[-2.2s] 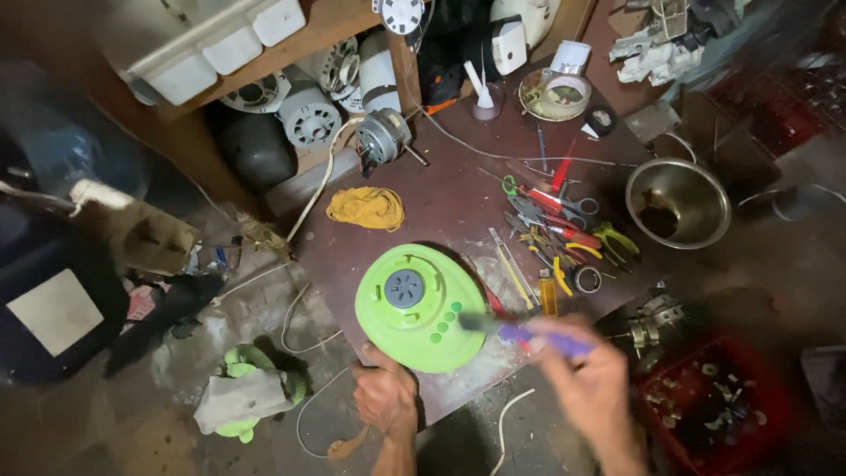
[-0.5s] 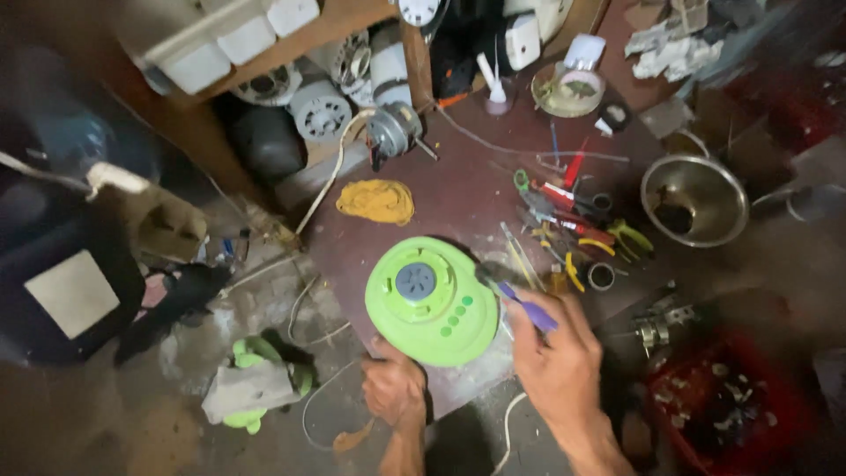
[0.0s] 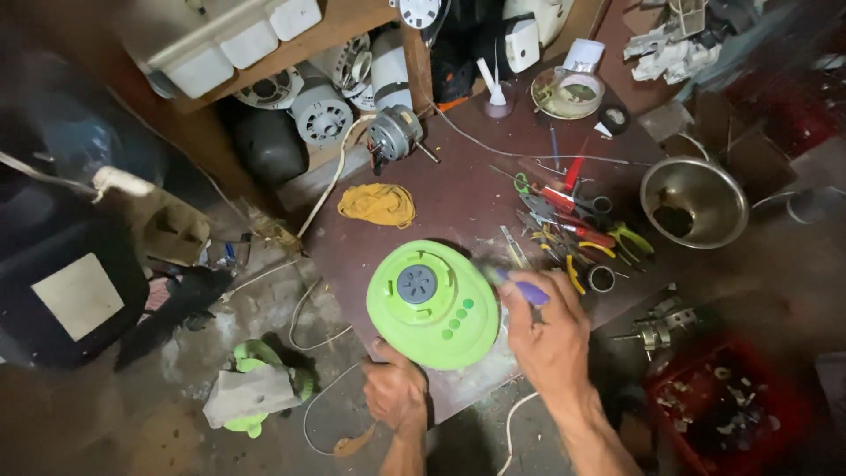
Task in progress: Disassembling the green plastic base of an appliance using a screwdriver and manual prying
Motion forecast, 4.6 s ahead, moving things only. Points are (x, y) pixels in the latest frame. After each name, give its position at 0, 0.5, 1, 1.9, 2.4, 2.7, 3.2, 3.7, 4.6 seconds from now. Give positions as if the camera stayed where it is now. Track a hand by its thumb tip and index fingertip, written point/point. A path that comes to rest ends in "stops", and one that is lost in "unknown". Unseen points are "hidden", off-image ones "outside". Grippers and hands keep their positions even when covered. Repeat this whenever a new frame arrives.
green plastic blender base: (432, 305) (432, 304) (429, 300) (432, 304) (431, 323) (437, 333) (445, 347) (427, 332) (429, 322)
purple-handled paintbrush: (516, 284) (538, 315) (598, 411) (575, 337) (581, 299) (578, 292) stops
left hand: (373, 342)/(376, 363) (373, 342)/(380, 367) (364, 343)/(359, 354) (457, 319)/(367, 250) (427, 309)/(362, 266) (426, 316)/(368, 268) (426, 338)/(370, 267) (421, 328)/(360, 279) (451, 319)/(373, 274)
right hand: (512, 289)/(515, 276) (539, 323)/(538, 308) (617, 411)/(613, 401) (567, 349)/(573, 334) (570, 327)/(629, 313) (535, 337)/(548, 323) (536, 364)/(529, 328) (516, 349)/(520, 312) (504, 353)/(513, 333)

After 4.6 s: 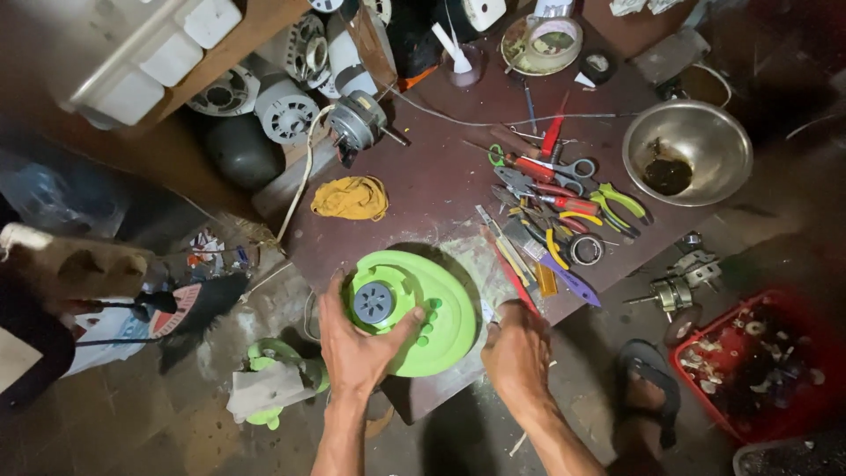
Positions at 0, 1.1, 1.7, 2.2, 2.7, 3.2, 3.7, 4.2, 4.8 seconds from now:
small metal razor blade: (488, 312) (494, 309) (490, 315) (475, 327) (469, 320) (473, 311) (468, 313) (467, 308) (464, 301)
left hand: (416, 313)/(338, 274) (400, 299)/(355, 280) stops
right hand: (493, 336)/(500, 314) (506, 327)/(507, 303) (527, 341)/(506, 329) (481, 340)/(484, 330) (474, 338)/(475, 326) (484, 327)/(483, 314) (470, 336)/(464, 317) (471, 331)/(464, 313) (476, 322)/(463, 304)

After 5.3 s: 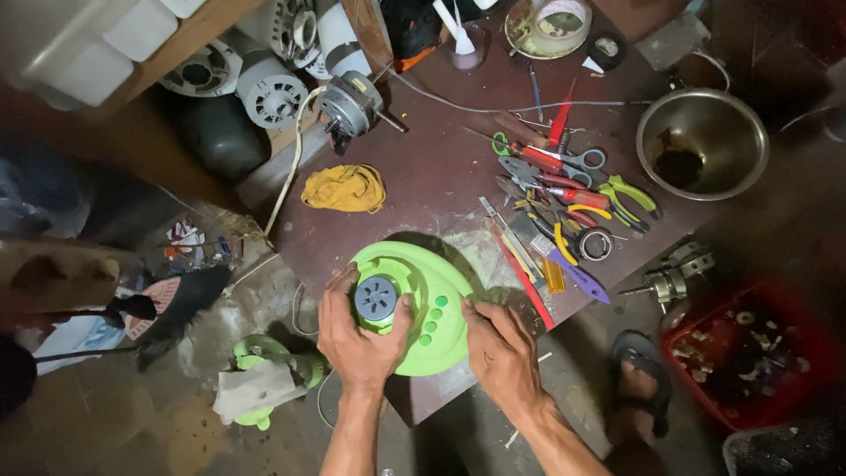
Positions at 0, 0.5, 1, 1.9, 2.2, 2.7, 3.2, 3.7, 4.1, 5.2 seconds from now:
reddish-brown sandpaper piece: (521, 130) (521, 130) (521, 130) (536, 153) (528, 362) (533, 416) (522, 416) (496, 347) (490, 343) (488, 322)
left hand: (404, 295)/(358, 275) (403, 295)/(358, 274) (400, 297)/(357, 274) (403, 295)/(359, 268) (419, 323)/(361, 291) (526, 383)/(515, 386) (495, 384)/(510, 378) (501, 361)/(477, 370) (493, 353)/(466, 380) (415, 287)/(358, 267)
right hand: (477, 319)/(464, 303) (468, 315)/(458, 301) (491, 305)/(486, 281) (548, 169)/(560, 175) (507, 379)/(524, 354) (566, 363)/(524, 408) (513, 386)/(506, 364) (497, 349)/(511, 353) (501, 346)/(500, 337) (479, 322)/(491, 325)

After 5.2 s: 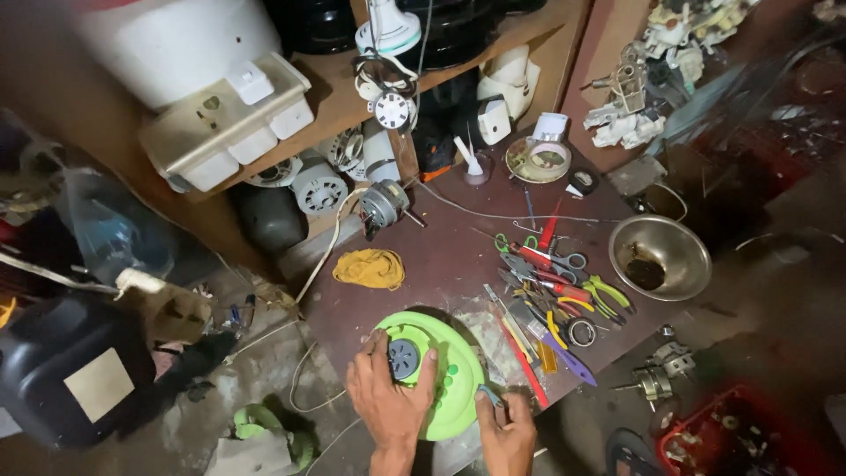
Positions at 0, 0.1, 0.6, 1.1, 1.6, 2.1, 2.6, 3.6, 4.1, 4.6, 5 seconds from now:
reddish-brown sandpaper piece: (490, 395) (488, 383) (479, 356) (490, 378) (460, 336) (474, 370) (460, 330) (482, 351) (469, 340) (473, 394) (478, 361)
right hand: (481, 397)/(492, 402) (478, 386)/(489, 395) (468, 358)/(483, 371) (476, 381)/(497, 406) (451, 338)/(472, 354) (465, 375)/(487, 392) (447, 333)/(476, 351) (471, 355)/(493, 375) (461, 341)/(472, 359) (468, 397)/(477, 425) (466, 365)/(478, 378)

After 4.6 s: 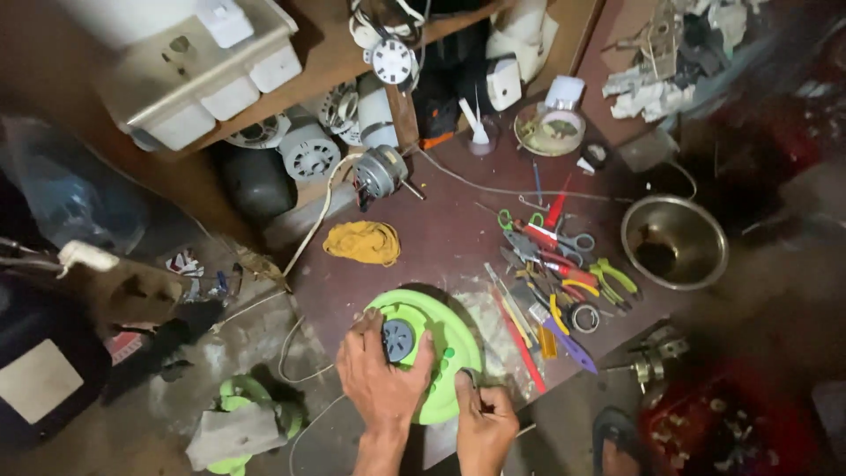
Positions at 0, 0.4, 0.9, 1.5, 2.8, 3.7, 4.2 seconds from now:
reddish-brown sandpaper piece: (467, 376) (473, 342) (455, 332) (569, 253) (524, 253) stops
right hand: (461, 381)/(470, 409) (461, 348)/(473, 362) (447, 332)/(468, 350) (565, 242)/(584, 261) (499, 391)/(500, 351) (503, 364)/(509, 345) (502, 368)/(505, 346)

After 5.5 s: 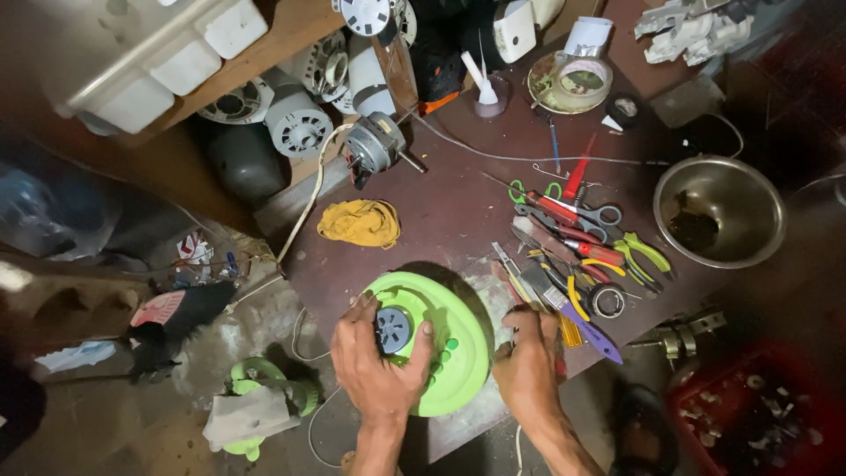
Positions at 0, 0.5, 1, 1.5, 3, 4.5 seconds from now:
small metal razor blade: (512, 336) (494, 344) (477, 366) (474, 360) (470, 341) (467, 324)
right hand: (511, 361)/(506, 324) (503, 364)/(497, 346) (484, 380)/(480, 370) (478, 372)/(476, 361) (477, 352)/(476, 342) (478, 337)/(480, 329)

